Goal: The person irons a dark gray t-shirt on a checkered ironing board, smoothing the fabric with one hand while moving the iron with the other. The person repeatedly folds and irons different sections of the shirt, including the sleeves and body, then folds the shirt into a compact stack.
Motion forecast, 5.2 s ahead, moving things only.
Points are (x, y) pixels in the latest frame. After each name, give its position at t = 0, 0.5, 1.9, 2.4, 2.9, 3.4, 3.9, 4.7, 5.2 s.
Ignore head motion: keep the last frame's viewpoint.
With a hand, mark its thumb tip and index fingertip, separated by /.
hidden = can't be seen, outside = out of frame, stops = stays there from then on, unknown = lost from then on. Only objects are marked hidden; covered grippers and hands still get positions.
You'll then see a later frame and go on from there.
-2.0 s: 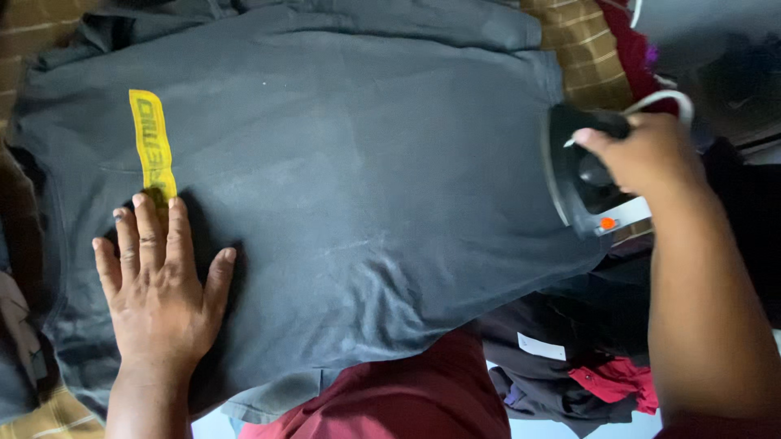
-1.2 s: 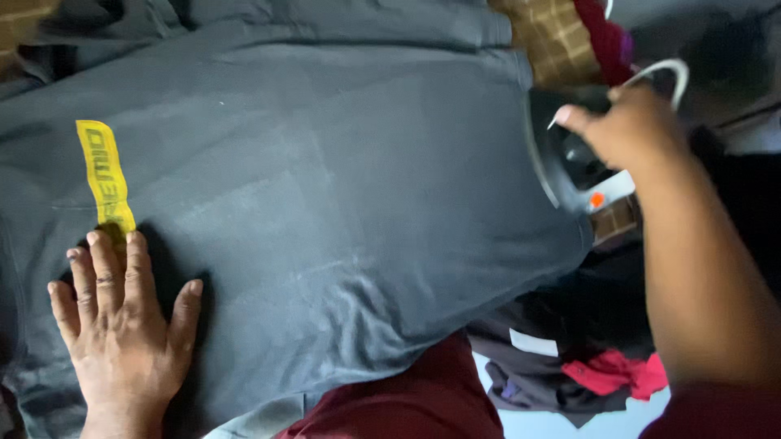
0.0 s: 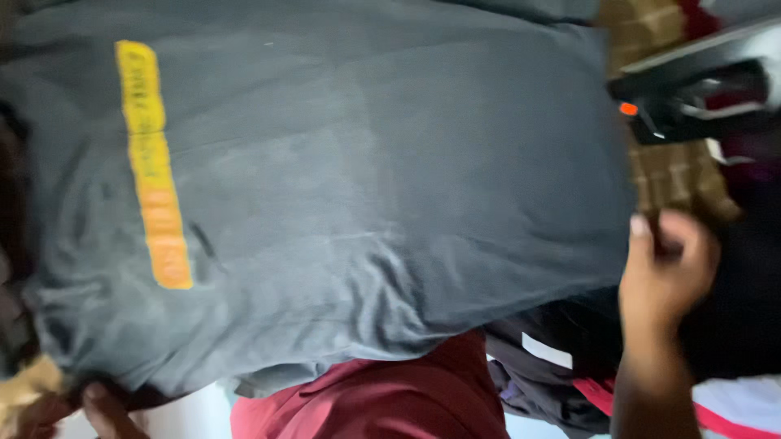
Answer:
black electric iron with white cord: (698, 91) (698, 91) (698, 91) (698, 91) (698, 91) (698, 91) (698, 91) (698, 91) (717, 68)
dark gray t-shirt with long yellow print: (336, 183) (358, 190) (337, 105) (348, 95) (328, 83) (329, 98) (335, 115) (314, 102) (314, 102)
left hand: (96, 385)/(82, 388) (152, 406)/(158, 423) (45, 198)/(11, 114) (13, 245)/outside (60, 274)/(28, 266) (10, 289)/outside (31, 294)/(26, 293) (281, 243)/(249, 172) (434, 206)/(439, 138)
right hand: (647, 209)/(670, 208) (621, 269)/(634, 273) (541, 140)/(545, 103) (542, 126)/(541, 104) unknown

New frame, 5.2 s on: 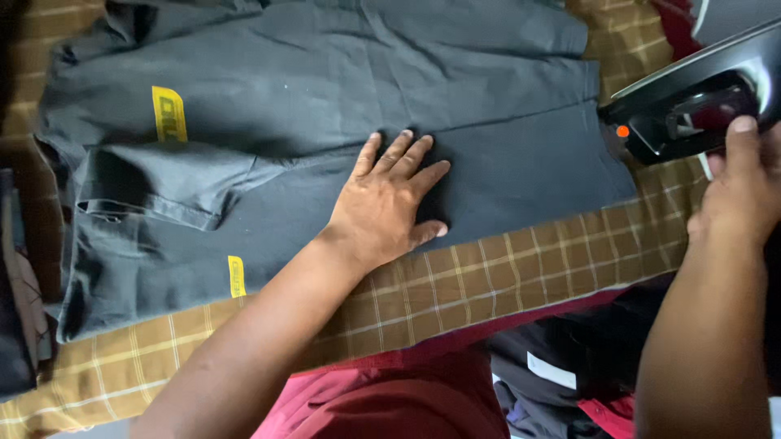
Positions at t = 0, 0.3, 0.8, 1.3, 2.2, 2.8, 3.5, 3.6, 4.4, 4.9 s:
black electric iron with white cord: (702, 104) (653, 85) (587, 170) (586, 169) (407, 178) (216, 244) (34, 277) (11, 268) (15, 326) outside
dark gray t-shirt with long yellow print: (330, 140) (330, 140) (330, 140) (330, 140) (330, 140) (330, 140) (330, 140) (330, 140) (283, 117) (275, 128)
left hand: (440, 230)/(444, 167) (441, 234)/(432, 169) (437, 242)/(411, 161) (435, 244)/(420, 168) (366, 253)/(327, 192) (233, 288)/(131, 240) (208, 306)/(99, 262) (206, 311)/(99, 267) (70, 349)/(75, 356) (54, 357)/(8, 393)
right hand: (741, 124)/(751, 114) (681, 66)/(704, 44) (579, 134)/(597, 119) (560, 143)/(597, 132) (407, 174)/(423, 134) (289, 233)/(301, 185) (130, 249)/(165, 209) (104, 240)/(140, 200) (171, 285)/(172, 234) (82, 322)/(106, 281)

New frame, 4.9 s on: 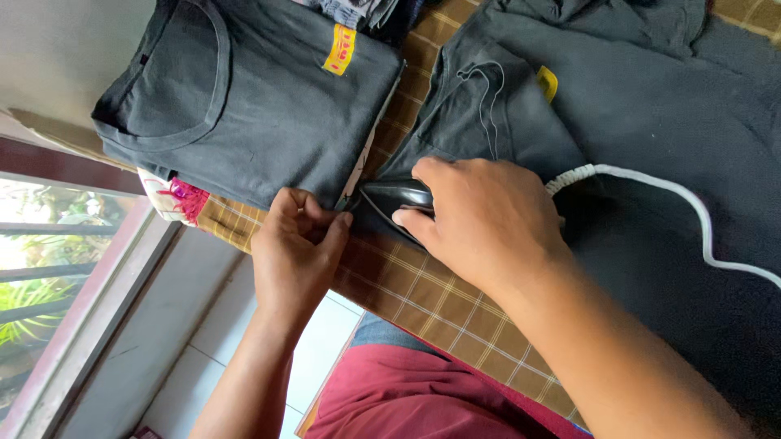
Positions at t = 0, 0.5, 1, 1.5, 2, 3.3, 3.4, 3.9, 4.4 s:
black electric iron with white cord: (439, 212) (433, 226) (460, 202) (615, 304) outside outside outside outside outside
dark gray t-shirt with long yellow print: (641, 171) (650, 174) (647, 186) (655, 207) stops
left hand: (346, 220)/(317, 227) (347, 216)/(321, 217) (348, 220)/(325, 221) (403, 223)/(403, 207) (545, 259)/(522, 167) (623, 346)/(660, 277) (621, 345)/(659, 284) (662, 413)/(718, 364) (604, 353)/(642, 301)
right hand: (402, 219)/(433, 200) (395, 239)/(431, 225) (414, 182)/(452, 175) (563, 278)/(591, 240) (774, 328)/outside (722, 323)/(752, 291) (731, 288)/(771, 268) outside outside

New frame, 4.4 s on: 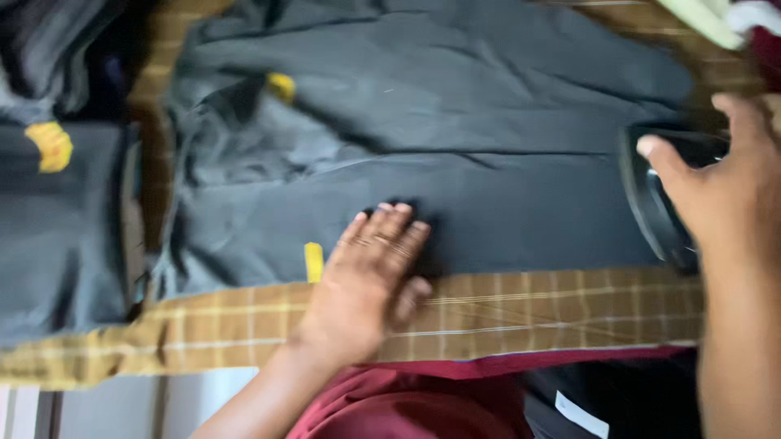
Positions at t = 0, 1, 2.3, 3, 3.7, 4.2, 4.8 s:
black electric iron with white cord: (677, 193) (602, 214) (607, 186) (152, 207) (123, 274) (142, 262) (195, 167)
dark gray t-shirt with long yellow print: (415, 146) (436, 142) (442, 144) stops
left hand: (425, 291)/(429, 233) (241, 207)/(227, 176) (308, 275)/(238, 215) (302, 282)/(217, 226) (263, 298)/(195, 242) (192, 292)/(121, 227) (323, 271)/(243, 214)
right hand: (638, 153)/(691, 117) (361, 225)/(352, 227) (606, 155)/(608, 169) (233, 164)/(278, 140) (228, 230)/(277, 212) (231, 234)/(259, 213) (267, 161)/(314, 135)

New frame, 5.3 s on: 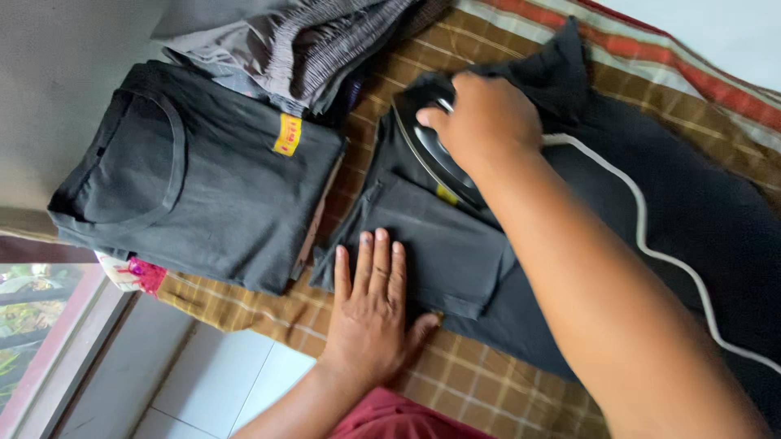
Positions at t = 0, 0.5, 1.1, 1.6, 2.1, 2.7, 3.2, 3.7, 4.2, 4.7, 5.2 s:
black electric iron with white cord: (445, 144) (575, 220) (715, 317) (540, 197) (560, 206) (496, 184) (446, 129) (437, 144) (415, 150) (401, 144) (400, 142)
dark gray t-shirt with long yellow print: (586, 244) (586, 244) (550, 244) (557, 242) (554, 240) (551, 233) (545, 228) (544, 228) (557, 238) stops
left hand: (439, 318)/(400, 244) (500, 193)/(485, 145) (398, 105)/(384, 99) (416, 101)/(407, 69) (413, 88)/(409, 62) (374, 113)/(372, 99) (363, 117)/(366, 115) (348, 113)/(350, 112) (333, 177)/(339, 148) (389, 265)/(387, 240) (385, 272)/(383, 250)
right hand: (424, 113)/(462, 100) (557, 206)/(576, 189) (720, 306)/(748, 306) (514, 172)/(538, 152) (525, 203)/(555, 199) (477, 156)/(507, 147) (430, 98)/(456, 95) (414, 130)/(442, 131) (394, 146)/(421, 135) (375, 140)/(396, 122) (369, 123)/(394, 95)

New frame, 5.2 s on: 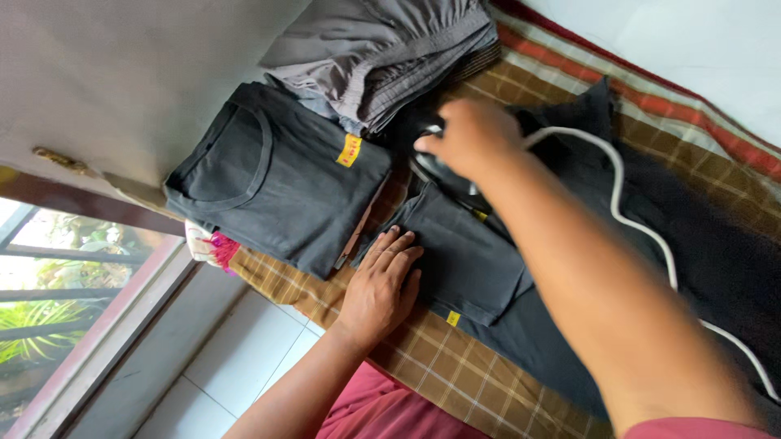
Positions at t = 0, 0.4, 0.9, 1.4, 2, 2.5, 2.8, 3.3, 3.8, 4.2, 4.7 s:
black electric iron with white cord: (447, 163) (443, 217) (596, 340) outside outside outside outside outside outside outside outside
left hand: (418, 270)/(420, 250) (374, 271)/(389, 252) (403, 269)/(405, 255) (398, 269)/(405, 251) (415, 266)/(421, 260) (773, 396)/(738, 359) outside outside (434, 289)/(439, 274) (337, 265)/(322, 276) (363, 261)/(343, 247)
right hand: (423, 145)/(447, 125) (426, 189)/(449, 183) (579, 327)/(612, 340) outside outside outside outside outside outside outside outside

